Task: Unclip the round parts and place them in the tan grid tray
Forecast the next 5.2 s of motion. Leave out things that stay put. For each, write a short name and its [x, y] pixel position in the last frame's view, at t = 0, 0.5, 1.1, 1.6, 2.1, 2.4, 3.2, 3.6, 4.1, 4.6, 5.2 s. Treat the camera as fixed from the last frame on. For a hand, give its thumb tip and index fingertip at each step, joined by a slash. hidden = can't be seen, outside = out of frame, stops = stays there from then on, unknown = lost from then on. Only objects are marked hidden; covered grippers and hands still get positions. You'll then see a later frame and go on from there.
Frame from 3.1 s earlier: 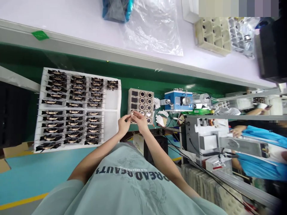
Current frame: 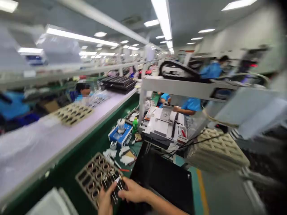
round gold-rimmed part: [113, 184] [114, 201] [121, 184] [133, 201] [142, 211] outside [146, 170] [150, 165] [132, 181] [121, 200] [91, 190]
round gold-rimmed part: [110, 190] [112, 210] [117, 189] [126, 201] [132, 208] outside [137, 175] [136, 170] [125, 187] [112, 210] outside
bunch of black binder clips: [112, 186] [115, 207] [118, 187] [128, 201] [134, 206] [135, 207] hidden hidden hidden hidden hidden
right hand: [115, 196]/[113, 190] [119, 212]/[120, 206] [130, 209]/outside [131, 188]/[129, 193] [131, 196]/[131, 201] [132, 195]/[132, 200] [143, 173]/[144, 166] [151, 158]/[151, 164] [132, 176]/[131, 181] [119, 205]/[117, 197] [92, 191]/[94, 189]

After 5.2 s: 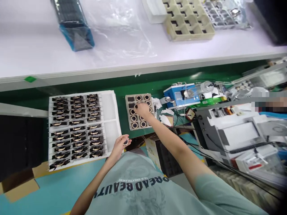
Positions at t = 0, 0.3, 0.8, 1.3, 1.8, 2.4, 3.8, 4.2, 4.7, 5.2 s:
round gold-rimmed part: [136, 107] [131, 107] [134, 102] stops
round gold-rimmed part: [126, 142] [118, 141] [121, 126] [130, 128] [133, 103] [136, 91] stops
round gold-rimmed part: hidden hidden hidden hidden [97, 153] [98, 146] [169, 135] [157, 132] [162, 144] [167, 157]
round gold-rimmed part: hidden hidden hidden hidden hidden [97, 150] [165, 136] [153, 131] [158, 140] [164, 150]
bunch of black binder clips: [97, 154] [97, 154] [97, 154] [97, 154] [98, 154] [98, 148] [165, 135] [154, 130] [174, 145] [166, 153]
left hand: [128, 136]/[128, 136] [121, 136]/[123, 135] [120, 124]/[119, 123] [129, 128]/[126, 123] [96, 159]/[100, 157] [101, 151]/[102, 150] [176, 140]/[172, 127] [162, 138]/[156, 132] unknown
right hand: [136, 109]/[137, 108] [131, 107]/[133, 107] [131, 115]/[130, 111] [132, 130]/[128, 124] [133, 103]/[135, 104] [130, 104]/[132, 102] [161, 144]/[162, 152] [156, 147]/[157, 146] [180, 139]/[175, 141] [177, 149]/[171, 147]

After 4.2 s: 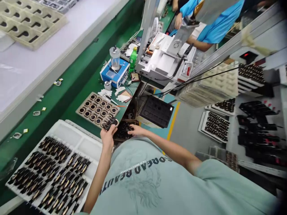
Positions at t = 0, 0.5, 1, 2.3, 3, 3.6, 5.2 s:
round gold-rimmed part: [112, 122] [123, 126] [133, 130] [142, 93] [106, 120] hidden hidden
round gold-rimmed part: [107, 125] [117, 127] [126, 128] [130, 101] [106, 135] [144, 104] [139, 104]
bunch of black binder clips: [109, 123] [130, 119] [130, 129] hidden hidden hidden hidden
tan grid tray: [220, 78] [220, 78] [220, 78] [220, 78] [220, 78] [220, 78] [234, 66]
right hand: [127, 129]/[130, 128] [125, 112]/[126, 116] [126, 122]/[126, 123] [144, 87]/[139, 90] [107, 123]/[105, 120] [214, 80]/[214, 77] [250, 74]/[253, 77]

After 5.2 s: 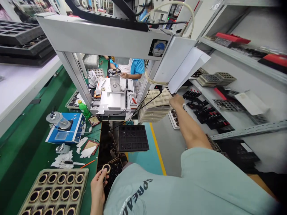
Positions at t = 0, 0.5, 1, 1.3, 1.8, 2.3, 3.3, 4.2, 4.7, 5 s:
round gold-rimmed part: hidden hidden hidden hidden hidden outside [88, 192] [81, 210] [90, 189] [90, 189]
round gold-rimmed part: [106, 169] [103, 176] outside outside outside outside outside [81, 205] [83, 184] [83, 188]
tan grid tray: [159, 97] [178, 102] [111, 162] [71, 199] [66, 205] stops
left hand: [107, 169]/[105, 170] [103, 176]/[102, 176] outside outside outside outside outside unknown
right hand: [171, 99]/[173, 99] [181, 110]/[181, 110] unknown

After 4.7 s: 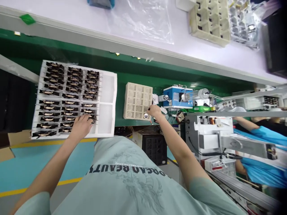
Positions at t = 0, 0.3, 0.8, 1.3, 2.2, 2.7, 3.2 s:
round gold-rimmed part: hidden hidden hidden [88, 115] [111, 128] [137, 123] [150, 127]
round gold-rimmed part: hidden hidden hidden hidden [110, 133] [133, 128] [145, 130]
bunch of black binder clips: [90, 119] [90, 119] [88, 118] [89, 118] [109, 130] [136, 126] [151, 129]
left hand: [91, 125]/[94, 124] [91, 124]/[94, 123] [91, 123]/[94, 123] [92, 123]/[93, 123] [111, 123]/[113, 124] [139, 120]/[137, 122] [155, 128]/[149, 122]
right hand: [149, 111]/[150, 111] [145, 110]/[148, 111] [146, 111]/[148, 110] [145, 108]/[148, 110] [145, 110]/[147, 111] [139, 127]/[136, 127] [150, 134]/[149, 133]

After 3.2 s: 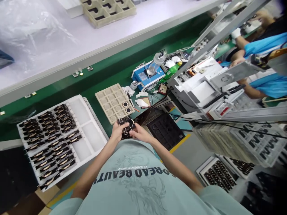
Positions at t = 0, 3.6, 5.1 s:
round gold-rimmed part: [128, 124] [163, 110] [122, 102]
round gold-rimmed part: [125, 130] [149, 109] [102, 132]
left hand: [130, 123]/[125, 120] [154, 108]/[152, 104] [100, 129]/[102, 129]
right hand: [129, 131]/[131, 129] [172, 105]/[165, 105] [120, 103]/[120, 101]

